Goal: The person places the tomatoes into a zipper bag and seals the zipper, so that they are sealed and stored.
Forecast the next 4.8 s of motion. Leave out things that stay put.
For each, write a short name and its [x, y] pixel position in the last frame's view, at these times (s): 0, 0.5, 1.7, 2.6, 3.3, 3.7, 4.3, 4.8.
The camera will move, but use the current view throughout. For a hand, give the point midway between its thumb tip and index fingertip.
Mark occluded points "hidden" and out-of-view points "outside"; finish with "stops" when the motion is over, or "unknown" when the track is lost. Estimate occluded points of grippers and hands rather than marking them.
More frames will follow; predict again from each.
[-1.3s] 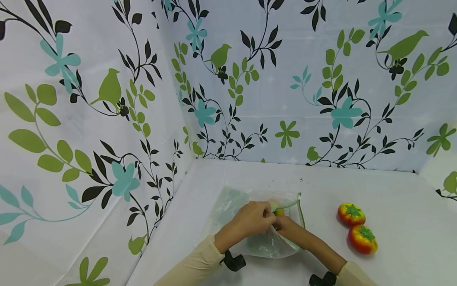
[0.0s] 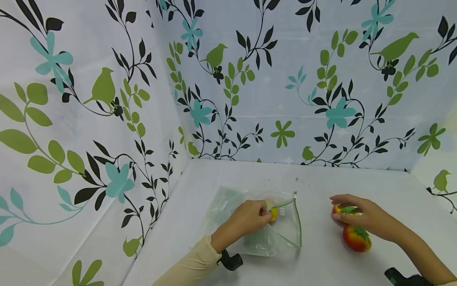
red and yellow tomato: [357, 238] [357, 238] [357, 237] [355, 237] [347, 234] [336, 231] [308, 227] [295, 227]
right hand: [327, 207] [359, 215] [357, 234] [355, 234] [349, 231] [337, 230] [308, 226] [294, 226]

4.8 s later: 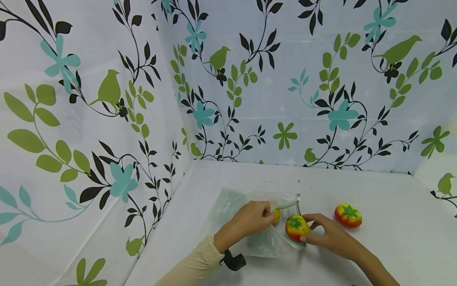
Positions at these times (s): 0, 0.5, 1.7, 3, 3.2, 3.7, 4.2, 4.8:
red and yellow tomato: [297, 228] [294, 230] [280, 223] hidden hidden hidden hidden hidden
right hand: [296, 227] [292, 230] [279, 227] [265, 225] [265, 224] [291, 217] [337, 204] [351, 211]

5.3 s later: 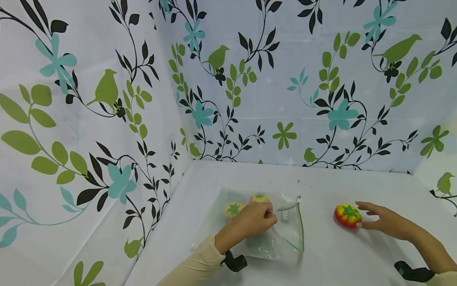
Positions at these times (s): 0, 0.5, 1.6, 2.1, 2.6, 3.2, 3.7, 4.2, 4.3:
red and yellow tomato: [348, 215] [348, 215] [347, 215] [345, 215] [341, 213] [323, 216] [311, 222] [297, 228] [295, 228]
right hand: [352, 212] [354, 212] [346, 214] [344, 213] [340, 213] [322, 217] [310, 222] [296, 227] [294, 228]

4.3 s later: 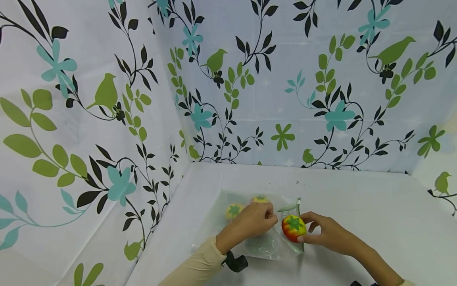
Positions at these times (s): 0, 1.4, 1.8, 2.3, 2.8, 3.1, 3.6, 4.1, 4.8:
red and yellow tomato: [293, 228] [280, 221] [279, 219] [278, 218] [275, 216] stops
left hand: [267, 219] [266, 219] [266, 219] [267, 220] [268, 220] [268, 220] [269, 220] [271, 220] [276, 207]
right hand: [293, 228] [277, 223] [278, 227] [277, 226] [271, 226] [271, 225] [278, 231] [282, 243] [288, 254]

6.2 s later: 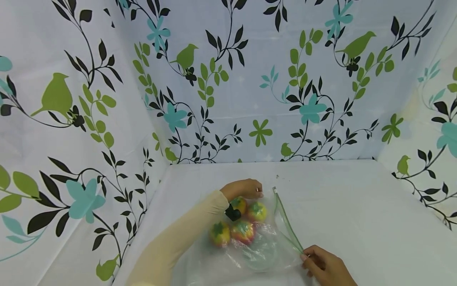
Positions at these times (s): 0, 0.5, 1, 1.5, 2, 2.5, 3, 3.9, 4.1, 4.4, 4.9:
clear zipper bag: [241, 236] [245, 239] [247, 240] [250, 242] [253, 244] stops
red and yellow tomato: [243, 232] [248, 237] [254, 239] [258, 241] [260, 244] stops
red and yellow tomato: [257, 212] [252, 214] [250, 216] [248, 218] [246, 221] [244, 224] stops
red and yellow tomato: [238, 207] [232, 215] [231, 224] [230, 230] [229, 237] [229, 243] stops
red and yellow tomato: [220, 234] [226, 249] [238, 261] [244, 266] [250, 272] [255, 275] stops
left hand: [258, 196] [246, 196] [235, 203] [231, 206] [227, 204] [224, 209] [218, 205] [215, 205] stops
right hand: [296, 256] [305, 236] [304, 217] [299, 211] [294, 205] [287, 201] [283, 201] [285, 201] [285, 201] [284, 202] [277, 201]

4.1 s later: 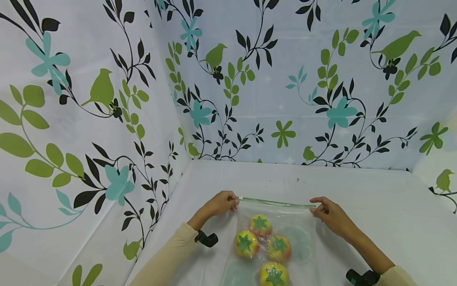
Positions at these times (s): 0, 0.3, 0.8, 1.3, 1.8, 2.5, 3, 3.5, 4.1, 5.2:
right hand: [306, 206] [304, 206] [297, 204] [280, 207] [261, 204] [238, 200] [235, 200] [236, 201] [240, 201] [254, 202]

